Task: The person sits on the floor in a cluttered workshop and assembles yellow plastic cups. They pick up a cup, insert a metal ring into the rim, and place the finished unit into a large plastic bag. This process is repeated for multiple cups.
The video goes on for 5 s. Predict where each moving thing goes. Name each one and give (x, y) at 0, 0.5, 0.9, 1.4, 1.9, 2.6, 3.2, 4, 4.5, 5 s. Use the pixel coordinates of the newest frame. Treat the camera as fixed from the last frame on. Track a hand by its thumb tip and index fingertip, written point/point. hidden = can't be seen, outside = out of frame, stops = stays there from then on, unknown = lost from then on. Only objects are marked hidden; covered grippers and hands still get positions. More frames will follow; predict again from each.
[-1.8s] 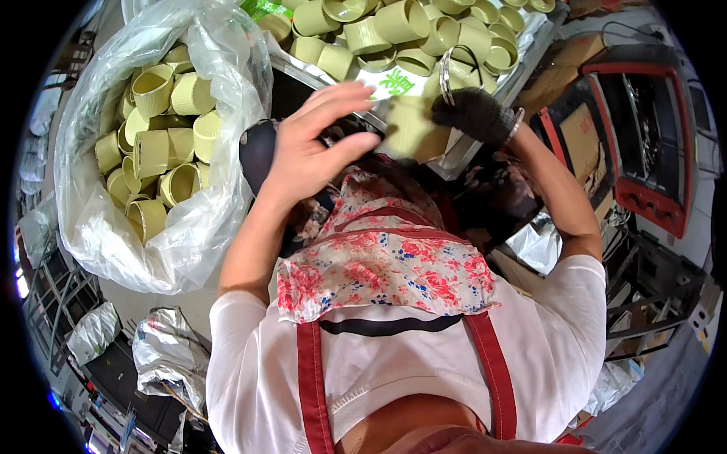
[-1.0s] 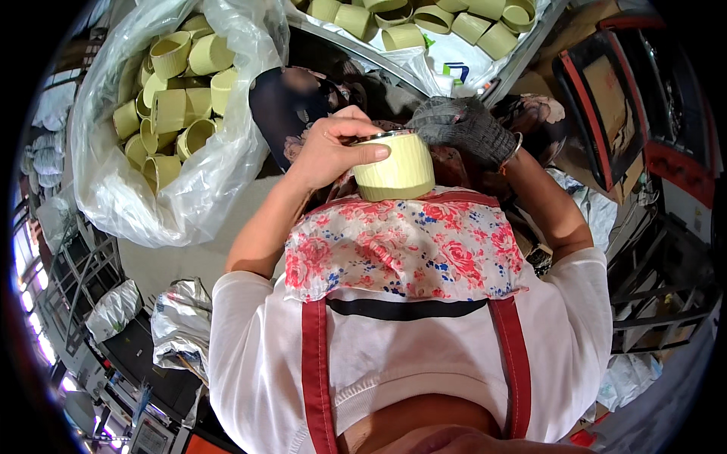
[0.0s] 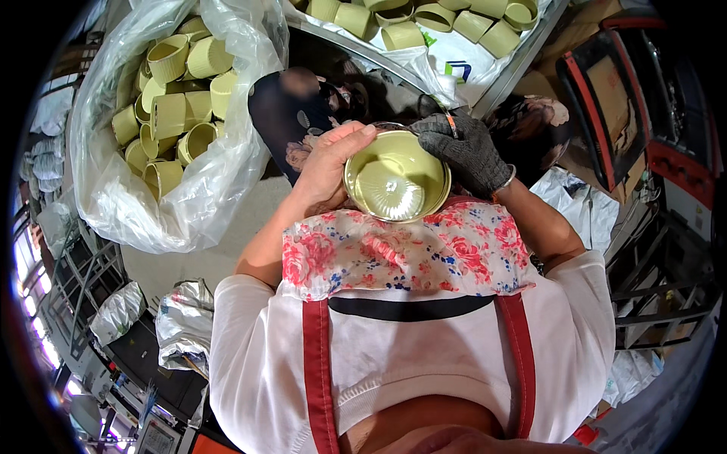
yellow ribbed plastic cup: (396, 176) (390, 149) (387, 151) (382, 151) (382, 151) (388, 192) (366, 181) (190, 82) stops
yellow ribbed plastic cup: (402, 36) (402, 36) (402, 36) (402, 36) (402, 36) (402, 36) (402, 36) (395, 29) (400, 162) (396, 167)
shiny metal ring: (396, 175) (390, 147) (388, 138) (383, 139) (384, 140) (388, 191) (366, 179) (191, 73) stops
shiny metal ring: (444, 116) (478, 107) (464, 115) (437, 114) (430, 109) (388, 131) (389, 104) (404, 20) (403, 135) (397, 142)
left hand: (370, 129)/(381, 136) (354, 102)/(375, 107) (361, 147)/(365, 145) (351, 136)/(370, 112) (356, 143)/(373, 113) (362, 139)/(359, 136) (331, 129)/(353, 126) (289, 81)/(288, 65) (395, 154)/(399, 142) (372, 144)/(376, 135)
right hand: (424, 139)/(416, 131) (439, 177)/(427, 163) (435, 171)/(430, 162) (426, 164)/(424, 157) (428, 153)/(425, 147) (407, 159)/(405, 152) (396, 133)/(399, 120) (410, 36)/(412, 33) (432, 144)/(420, 134) (428, 152)/(424, 149)

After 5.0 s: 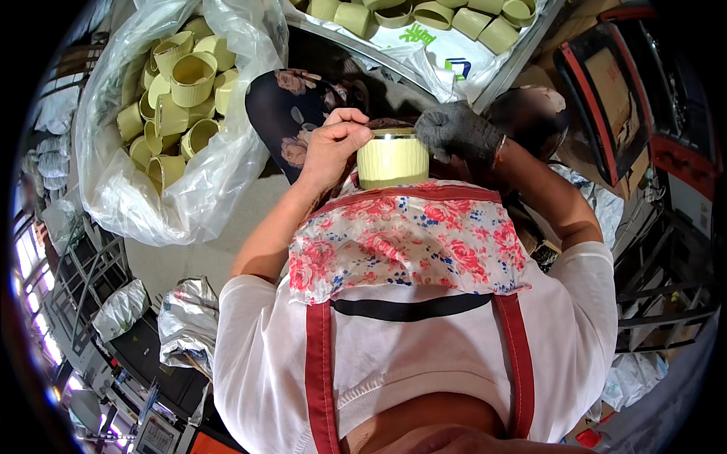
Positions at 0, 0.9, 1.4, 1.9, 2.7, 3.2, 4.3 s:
yellow ribbed plastic cup: (393, 159) (409, 190) (213, 101) stops
shiny metal ring: (393, 133) (409, 189) hidden hidden hidden hidden hidden
left hand: (367, 135)/(372, 126) (386, 142)/(391, 147) (126, 173)/(129, 162) (260, 74)/(254, 70) unknown
right hand: (424, 143)/(421, 141) (428, 160)/(423, 149) (572, 57)/(573, 47) (671, 85)/(675, 91) (663, 94)/(668, 96) (673, 118)/(677, 126) unknown

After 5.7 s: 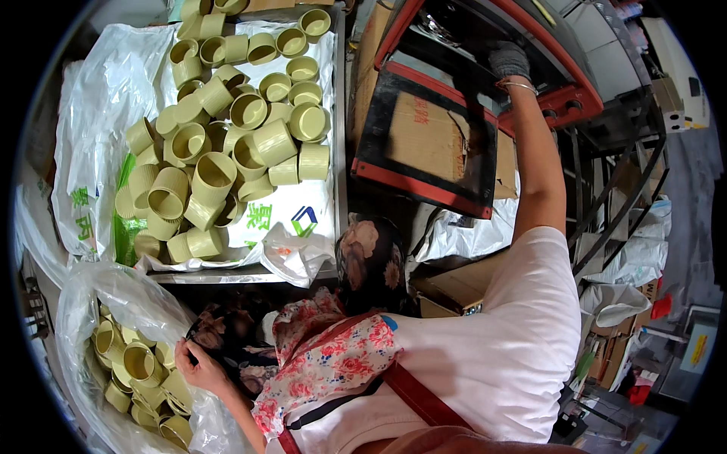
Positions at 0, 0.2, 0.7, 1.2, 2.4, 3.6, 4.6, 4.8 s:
yellow ribbed plastic cup: (181, 247) (181, 247) (181, 247) (184, 244) (187, 238) (291, 367) (285, 385) (290, 397)
shiny metal ring: hidden hidden hidden hidden (521, 53) (279, 337) (285, 375) (292, 390)
left hand: (189, 343)/(188, 343) (189, 339)/(186, 337) (161, 306)/(154, 300) (189, 242)/(190, 248) (170, 244)/(180, 245) (270, 350)/(248, 314) (245, 380)/(254, 363) (247, 378)/(253, 381)
right hand: (490, 54)/(487, 46) (500, 63)/(505, 59) (505, 59)/(504, 51) (516, 57)/(527, 52) (498, 60)/(506, 62) (315, 348)/(294, 335) (295, 351)/(275, 337) (296, 360)/(279, 355)

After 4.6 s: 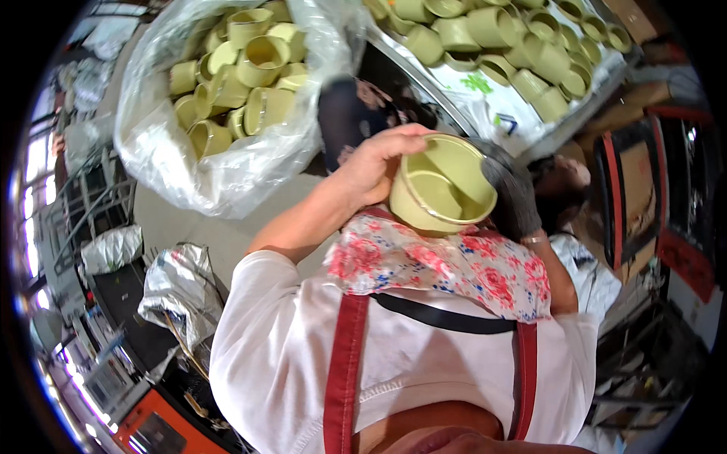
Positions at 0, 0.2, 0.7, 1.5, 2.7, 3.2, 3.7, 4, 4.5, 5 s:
yellow ribbed plastic cup: (442, 185) (438, 199) (218, 87) (207, 42) stops
yellow ribbed plastic cup: hidden hidden hidden (500, 104) (478, 122) (481, 127) (460, 187) (450, 186) (446, 189) (444, 188)
shiny metal ring: (448, 179) (440, 196) (199, 82) hidden hidden hidden hidden hidden hidden hidden
shiny metal ring: hidden hidden hidden hidden (694, 201) (703, 192) (494, 148) (469, 151) (450, 159) (455, 168)
shiny metal ring: hidden hidden hidden hidden hidden (706, 196) (503, 148) (480, 146) (471, 149) (491, 155)
left hand: (420, 139)/(439, 140) (427, 139)/(427, 148) (179, 132)/(203, 93) (482, 116)/(482, 109) (464, 134)/(459, 128) (468, 131)/(462, 124) (482, 152)/(482, 151) (469, 148)/(468, 150) (448, 169)/(450, 149) (437, 171)/(436, 172)
right hand: (480, 174)/(474, 147) (469, 180)/(466, 160) (472, 61)/(478, 53) (680, 157)/(683, 157) (698, 203)/(698, 209) (691, 191)/(692, 192) (496, 183)/(493, 174) (480, 175)/(481, 166) (469, 174)/(471, 169) (501, 170)/(499, 161)

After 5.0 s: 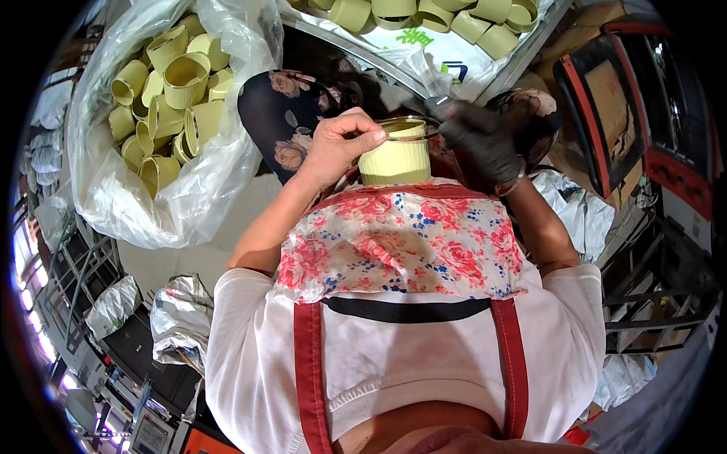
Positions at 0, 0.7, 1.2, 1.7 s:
yellow ribbed plastic cup: (394, 153) (390, 154) (384, 146) (384, 170)
shiny metal ring: (401, 128) (390, 127) (384, 129) (384, 169)
shiny metal ring: (437, 106) (407, 107) (401, 102) hidden
left hand: (381, 137)/(382, 138) (363, 133)/(364, 135) (356, 128)/(376, 117) (359, 130)/(358, 137)
right hand: (453, 119)/(448, 109) (423, 130)/(414, 125) (424, 144)/(423, 142) (407, 143)/(397, 134)

